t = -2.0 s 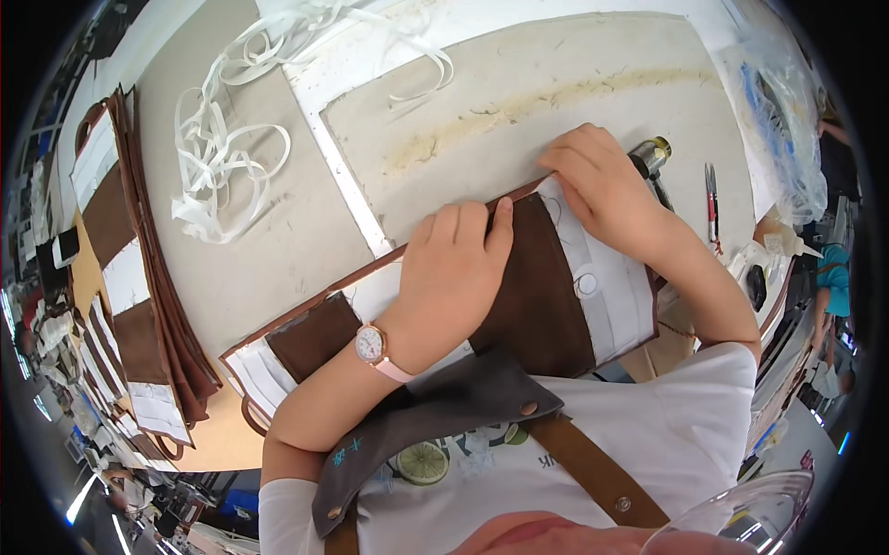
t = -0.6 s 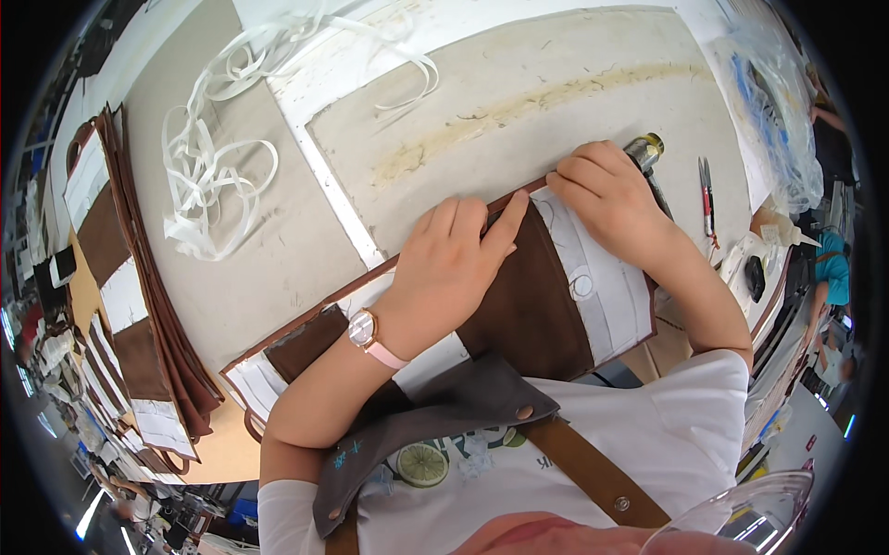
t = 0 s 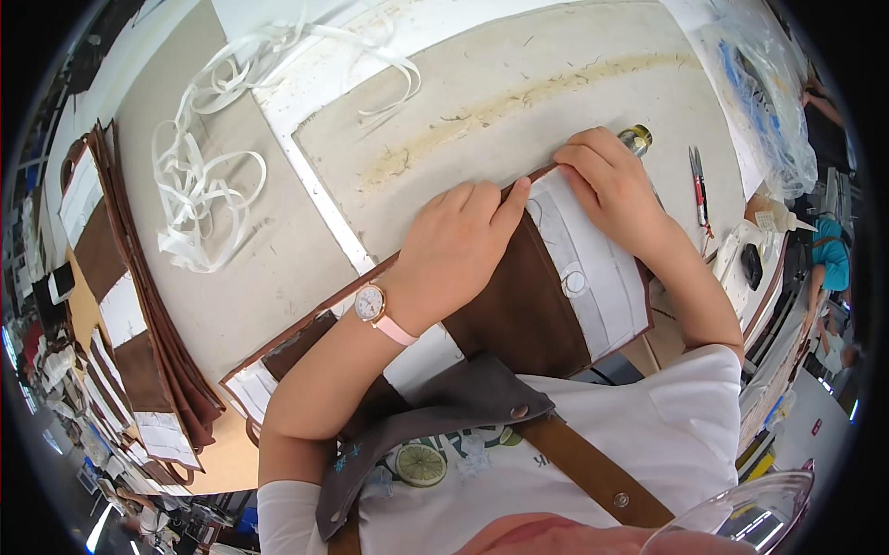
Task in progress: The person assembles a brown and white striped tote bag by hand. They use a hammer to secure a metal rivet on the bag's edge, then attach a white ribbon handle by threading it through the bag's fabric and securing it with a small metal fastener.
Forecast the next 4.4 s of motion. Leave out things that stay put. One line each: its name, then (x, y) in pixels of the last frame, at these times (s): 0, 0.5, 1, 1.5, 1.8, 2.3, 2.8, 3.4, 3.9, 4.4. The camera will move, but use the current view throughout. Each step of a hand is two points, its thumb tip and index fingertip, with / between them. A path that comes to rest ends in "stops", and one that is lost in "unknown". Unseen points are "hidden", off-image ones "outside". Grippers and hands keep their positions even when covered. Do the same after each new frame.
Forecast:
brown and white striped tote bag panel: (438, 302) (437, 301) (437, 303) (434, 301) (435, 296) (413, 303) (421, 314) (431, 311) (431, 315) (433, 319)
hammer with black handle: (638, 143) (638, 143) (638, 143) (638, 143) (638, 143) (638, 143) (654, 206) (614, 190) (645, 177) (558, 186)
left hand: (493, 223)/(524, 186) (493, 223)/(542, 179) (496, 218)/(546, 176) (495, 215)/(539, 176) (490, 214)/(531, 177) (490, 223)/(508, 181) (469, 263)/(473, 219) (480, 263)/(481, 220) (440, 273)/(430, 222) (428, 294)/(413, 250)
right hand: (569, 171)/(563, 157) (582, 177)/(566, 160) (587, 187)/(574, 171) (585, 208)/(564, 172) (579, 207)/(561, 170) (590, 165)/(589, 134) (628, 193)/(637, 182) (610, 170)/(620, 176) (626, 157)/(644, 177) (555, 182)/(591, 209)

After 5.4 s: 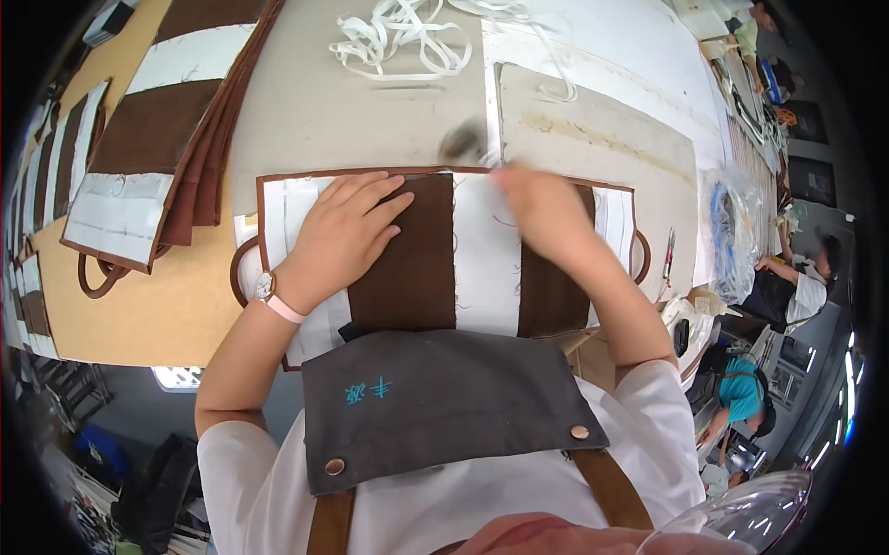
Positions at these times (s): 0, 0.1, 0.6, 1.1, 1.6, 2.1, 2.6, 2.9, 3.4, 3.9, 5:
brown and white striped tote bag panel: (479, 257) (477, 254) (470, 250) (469, 252) (473, 259) (478, 263) (459, 245) (471, 313) outside (510, 266) (466, 248)
hammer with black handle: (500, 172) (495, 183) (511, 164) (434, 138) (428, 186) (647, 237) (653, 239) (650, 245) (648, 246) (660, 258) (663, 261)
left hand: (385, 230)/(404, 196) (384, 230)/(403, 197) (364, 252)/(374, 219) (357, 260)/(342, 216) (361, 261)/(349, 229) (230, 214)/(227, 184) (233, 313)/(228, 274) (147, 408)/(111, 338) unknown
right hand: (503, 174)/(522, 193) (490, 184)/(514, 198) (502, 173)/(526, 187) (398, 162)/(435, 177) (417, 196)/(453, 197) (640, 235)/(644, 235) (653, 232)/(659, 224) (647, 229)/(652, 229) (646, 230)/(650, 231) (652, 244)/(654, 234) (508, 204)/(523, 158)

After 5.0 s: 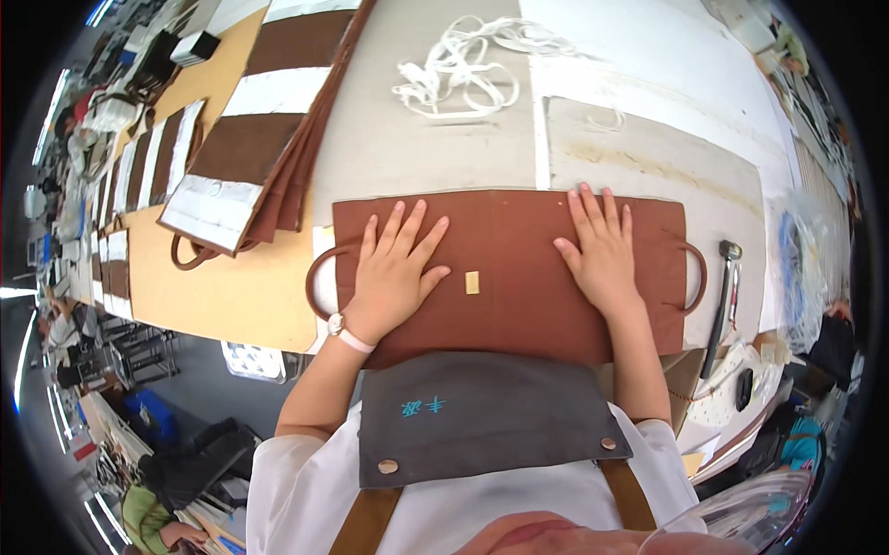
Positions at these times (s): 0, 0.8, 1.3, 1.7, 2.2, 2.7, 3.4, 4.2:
brown and white striped tote bag panel: (521, 275) (520, 269) (265, 40) (261, 102) stops
brown and white striped tote bag panel: (156, 160) (156, 160) (156, 160) (156, 160) (145, 178) (72, 275) (484, 273) (543, 278)
left hand: (433, 265)/(435, 217) (294, 277)/(301, 257) (143, 243)/(144, 224) (172, 219)/(174, 214) (207, 178)/(206, 173) unknown
right hand: (570, 237)/(582, 191) (710, 254)/(709, 247) unknown

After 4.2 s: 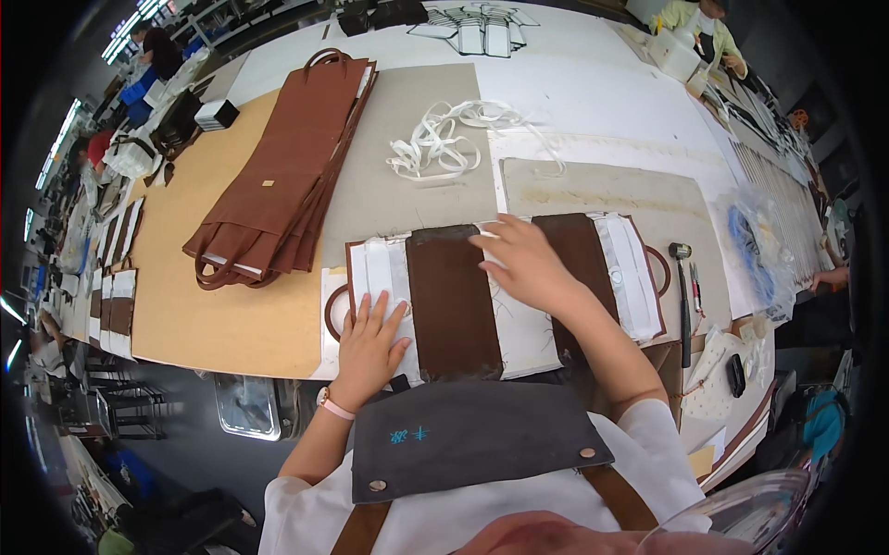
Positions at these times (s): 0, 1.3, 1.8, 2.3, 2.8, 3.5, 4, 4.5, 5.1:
tangled bunch of white ribbons: (447, 139) (435, 237) (381, 223) (425, 233) (452, 252) (452, 254) (449, 256) (454, 260) (410, 247)
left hand: (406, 341)/(404, 304) (397, 259)/(398, 228) (356, 251)/(345, 222) (402, 266)/(395, 230) (441, 297)/(441, 256) (462, 316)/(419, 247) (468, 319)/(413, 243) (478, 332)/(434, 254) (396, 281)/(387, 270)
right hand: (493, 259)/(485, 232) (486, 367)/(480, 359) (522, 349)/(517, 346) (525, 333)/(519, 317) (491, 319)/(482, 299) (506, 302)/(498, 305) (502, 298)/(500, 290) (498, 308)/(497, 289) (574, 280)/(583, 275)

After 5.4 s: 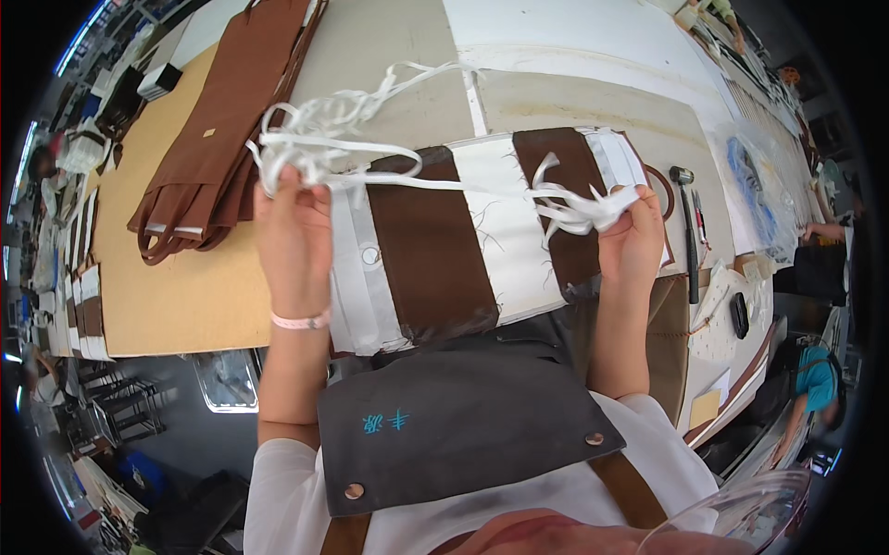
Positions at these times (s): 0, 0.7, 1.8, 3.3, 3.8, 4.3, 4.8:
tangled bunch of white ribbons: (320, 139) (373, 63) stops
white ribbon strip: (590, 208) (595, 215) (502, 265) (434, 227) (442, 198) (442, 237) (531, 169)
white ribbon strip: hidden hidden hidden hidden hidden (427, 264) (387, 241)
left hand: (281, 168)/(278, 156) (408, 107)/(374, 95) (491, 230)/(487, 256) (475, 251)/(476, 245) (449, 246)/(452, 248) (401, 228)/(408, 231) (229, 193)/(246, 191)
right hand: (631, 191)/(636, 190) (613, 194)/(614, 193) (527, 271)/(528, 262) (478, 216)/(465, 209) (465, 228)/(464, 224) (459, 236)/(463, 232) (597, 186)/(599, 190)

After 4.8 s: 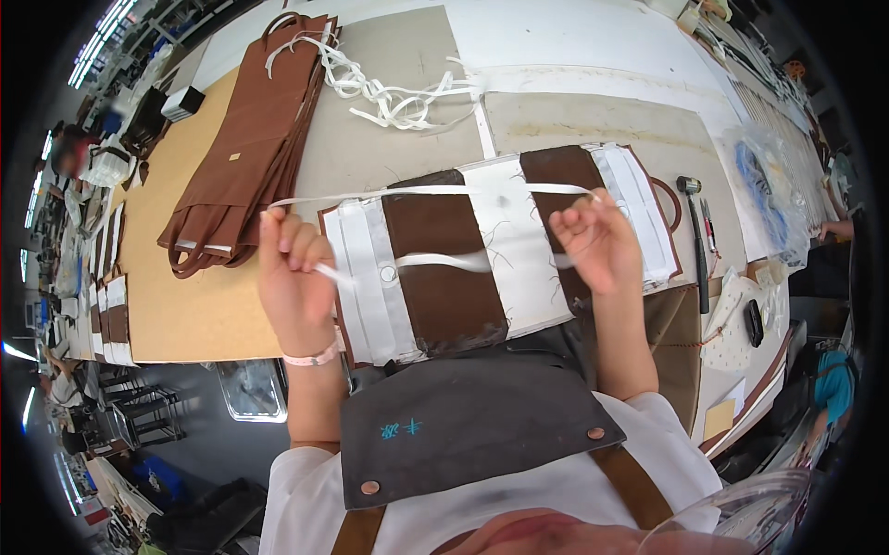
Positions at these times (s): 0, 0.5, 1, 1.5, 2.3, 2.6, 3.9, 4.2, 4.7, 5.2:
white ribbon strip: (535, 190) (621, 219) (536, 248) (502, 237) (510, 205) (516, 209) (456, 186) (446, 183) (460, 189) (471, 189)
white ribbon strip: (403, 261) (282, 119) (350, 134) stops
left hand: (257, 217)/(272, 216) (245, 94)/(263, 85) (522, 251)/(534, 231) (376, 242)/(382, 238) (365, 223)/(367, 216) (364, 228)/(363, 225) (353, 223)/(345, 215) (337, 229)/(330, 221) (371, 254)/(363, 215) (373, 256)/(362, 213)
right hand: (598, 203)/(600, 206) (668, 209)/(664, 209) (553, 249)/(547, 242) (602, 236)/(596, 238) (626, 185)/(629, 190) (633, 204)/(637, 210) (388, 214)/(385, 208) (380, 212)/(389, 215) (387, 208)/(395, 211) (389, 210)/(397, 212)

